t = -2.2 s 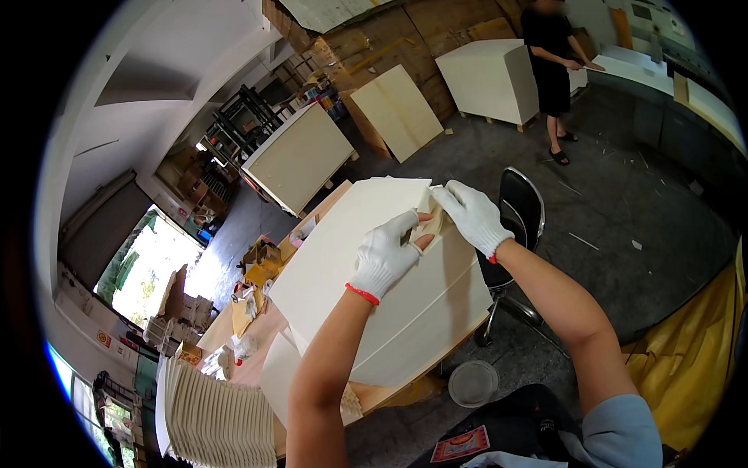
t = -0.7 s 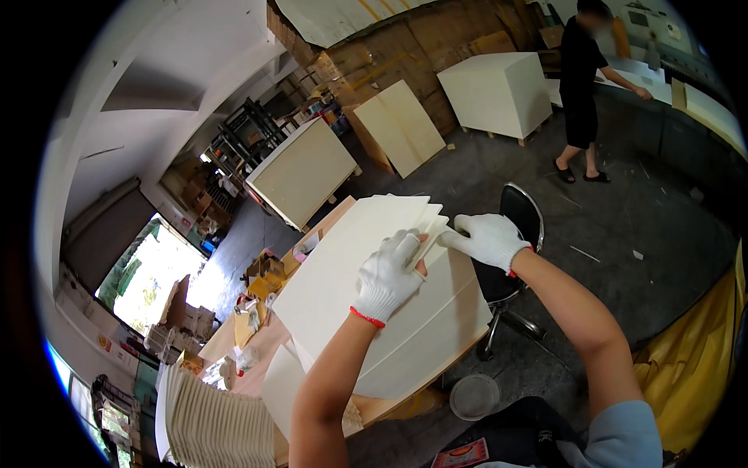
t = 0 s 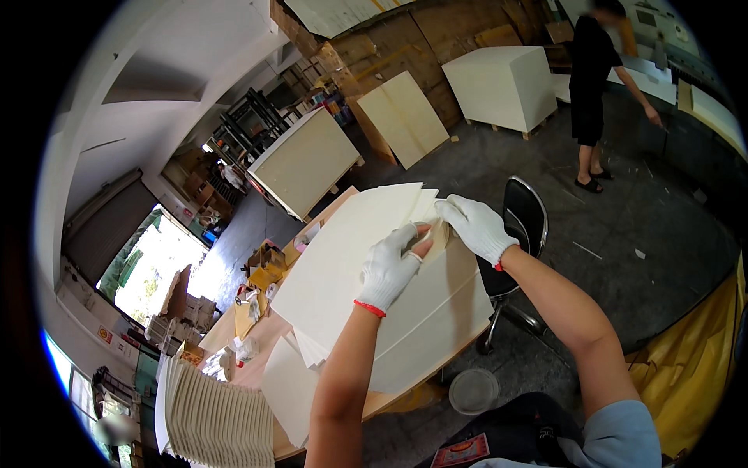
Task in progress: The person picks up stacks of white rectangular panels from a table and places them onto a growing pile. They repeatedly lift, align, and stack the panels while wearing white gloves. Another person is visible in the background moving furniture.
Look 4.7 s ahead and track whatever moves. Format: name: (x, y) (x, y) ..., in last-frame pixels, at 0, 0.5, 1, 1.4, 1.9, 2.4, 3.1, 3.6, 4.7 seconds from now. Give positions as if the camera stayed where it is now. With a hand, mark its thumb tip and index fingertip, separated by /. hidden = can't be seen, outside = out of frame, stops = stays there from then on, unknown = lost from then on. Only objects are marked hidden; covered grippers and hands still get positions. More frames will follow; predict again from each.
fanned bunch of white sheets: (345, 257) (346, 257) (348, 257) (350, 255) (350, 256) (350, 255) (349, 262) (370, 318) (289, 390)
left hand: (423, 249)/(422, 231) (422, 246)/(419, 226) (427, 249)/(427, 230) (426, 248)/(429, 231) (423, 244)/(429, 228) (431, 254)/(430, 231) (405, 333)/(404, 316) (330, 378)/(360, 361) (310, 422)/(309, 417)
right hand: (440, 205)/(445, 214) (439, 206)/(445, 214) (442, 206)/(446, 213) (442, 207)/(447, 212) (439, 207)/(448, 215) (443, 205)/(451, 214) (389, 248)/(387, 246) (477, 270)/(469, 267) (332, 393)/(336, 395)

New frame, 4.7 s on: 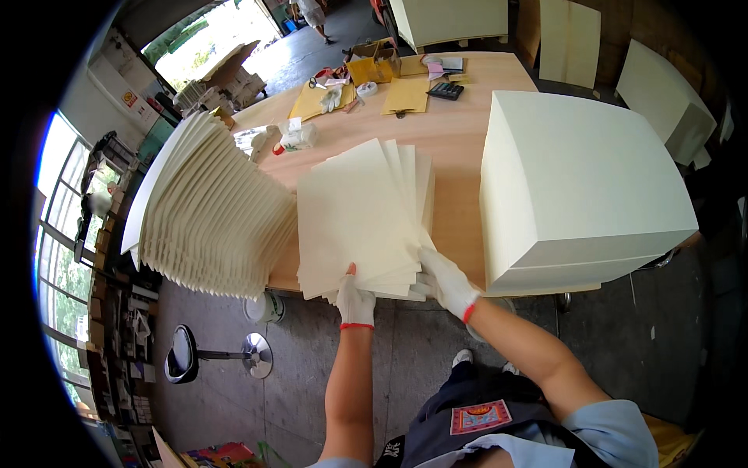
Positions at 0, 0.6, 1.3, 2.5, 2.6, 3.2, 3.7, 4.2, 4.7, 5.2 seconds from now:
fanned bunch of white sheets: (356, 216) (359, 221) (359, 216) (410, 217) stops
left hand: (351, 268)/(351, 260) (348, 269)/(343, 262) (346, 266)/(342, 266) (667, 193)/(670, 185) (664, 193)/(665, 185) (667, 210)/(671, 188) (673, 206)/(680, 181) (670, 208)/(675, 172) (669, 210)/(675, 181) (679, 199)/(677, 176)
right hand: (420, 252)/(413, 253) (498, 338)/(490, 336) (513, 346)/(505, 343) (689, 211)/(686, 220) (688, 210)/(688, 218) (702, 187)/(685, 197) (703, 189)/(687, 198) (702, 189)/(688, 198) (700, 199)/(690, 210) (703, 191)/(687, 207)

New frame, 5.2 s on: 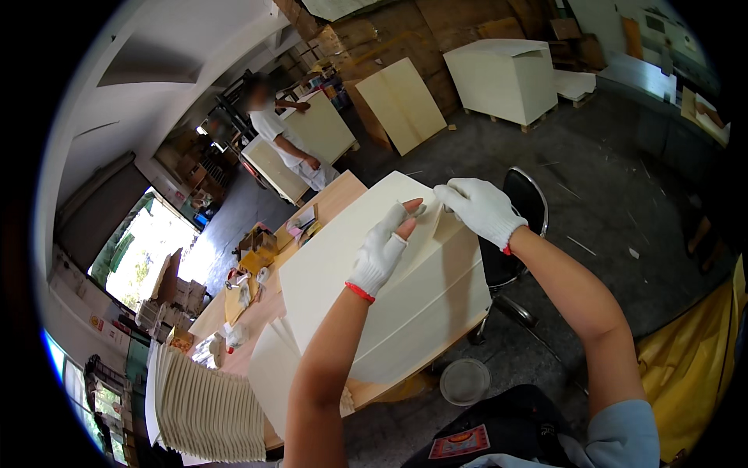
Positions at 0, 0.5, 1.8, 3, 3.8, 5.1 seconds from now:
left hand: (418, 227)/(417, 204) (420, 235)/(420, 203) (425, 237)/(425, 215) (418, 233)/(422, 199) (425, 234)/(424, 203) (432, 239)/(434, 220)
right hand: (440, 189)/(453, 210) (443, 185)/(448, 212) (442, 189)/(451, 201) (446, 192)/(453, 203) (458, 192)/(463, 205) (447, 191)/(452, 204)

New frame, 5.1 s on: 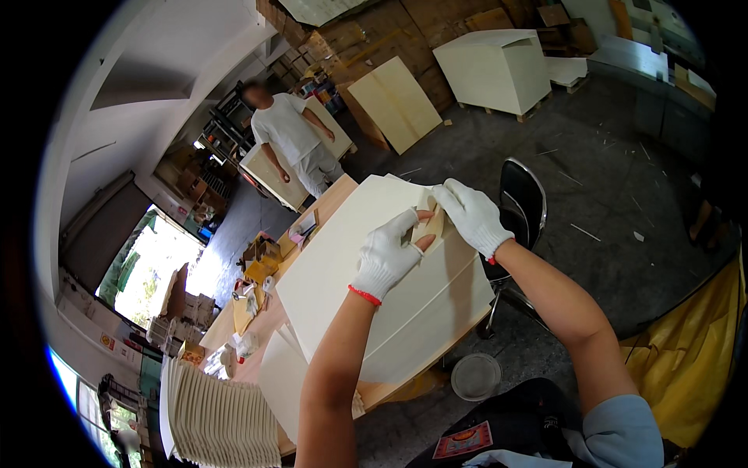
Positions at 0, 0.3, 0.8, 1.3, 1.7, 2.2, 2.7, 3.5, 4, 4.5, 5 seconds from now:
right hand: (437, 188)/(444, 200) (437, 189)/(444, 199) (438, 190)/(444, 199) (448, 217)/(463, 210) (437, 190)/(440, 202) (438, 191)/(446, 206) (438, 191)/(446, 205) (449, 215)/(466, 212) (441, 195)/(447, 205) (454, 194)/(466, 201) (438, 213)/(449, 206)

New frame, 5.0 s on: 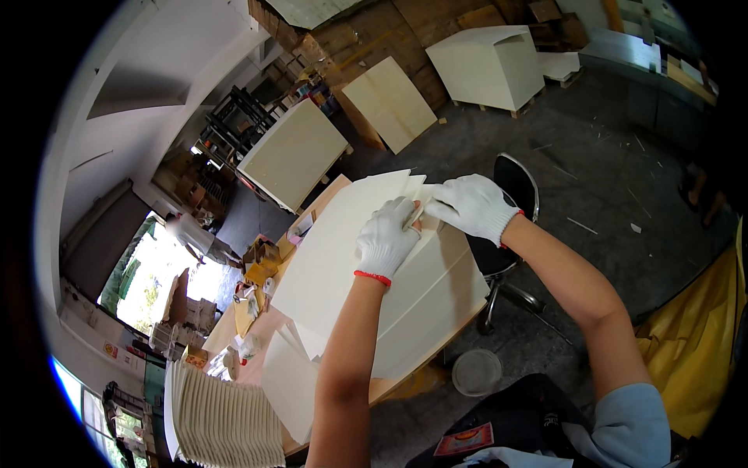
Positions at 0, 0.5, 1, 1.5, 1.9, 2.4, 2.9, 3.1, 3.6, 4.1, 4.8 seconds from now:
fanned bunch of white sheets: (344, 246) (345, 244) (344, 244) (346, 244) (345, 244) (341, 247) (338, 257) (342, 271) (351, 324) (320, 311) (316, 303)
left hand: (413, 222)/(413, 204) (421, 233)/(416, 215) (423, 234)/(422, 213) (424, 235)/(422, 217) (415, 229)/(419, 214) (420, 237)/(422, 208) (390, 334)/(392, 320) (348, 356)/(370, 339) (341, 375)/(347, 361) (315, 350)/(325, 339) (314, 332)/(329, 330)
right hand: (430, 207)/(442, 200) (431, 190)/(438, 198) (432, 189)/(441, 198) (431, 191)/(441, 198) (430, 192)/(441, 200) (437, 183)/(448, 183) (392, 231)/(390, 228) (425, 229)/(419, 227) (461, 222)/(452, 221) (366, 319)/(368, 320) (389, 290)/(389, 289)

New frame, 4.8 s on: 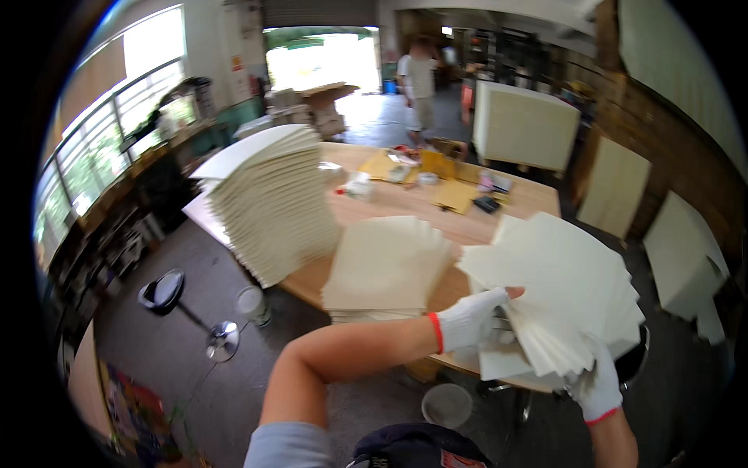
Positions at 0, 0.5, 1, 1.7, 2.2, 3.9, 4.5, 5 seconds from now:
fanned bunch of white sheets: (559, 283) (490, 239) (360, 209) (384, 257) (380, 264) (449, 264) stops
single white sheet: (514, 357) (514, 357) (514, 357) (514, 357) (514, 357) (598, 296) (579, 287) (578, 287)
left hand: (516, 289)/(514, 297) (437, 303)/(440, 287) (339, 288)/(340, 276) (352, 302)/(355, 296) (346, 302)/(349, 298) (477, 314)/(491, 276) (561, 225)/(550, 213) (569, 235)/(561, 233)
right hand: (590, 335)/(575, 328) (542, 317)/(534, 307) (389, 295)/(397, 301) (404, 310)/(407, 310) (445, 400)/(442, 399) (625, 347)/(637, 338) (620, 348)/(630, 318) (576, 337)/(585, 314)

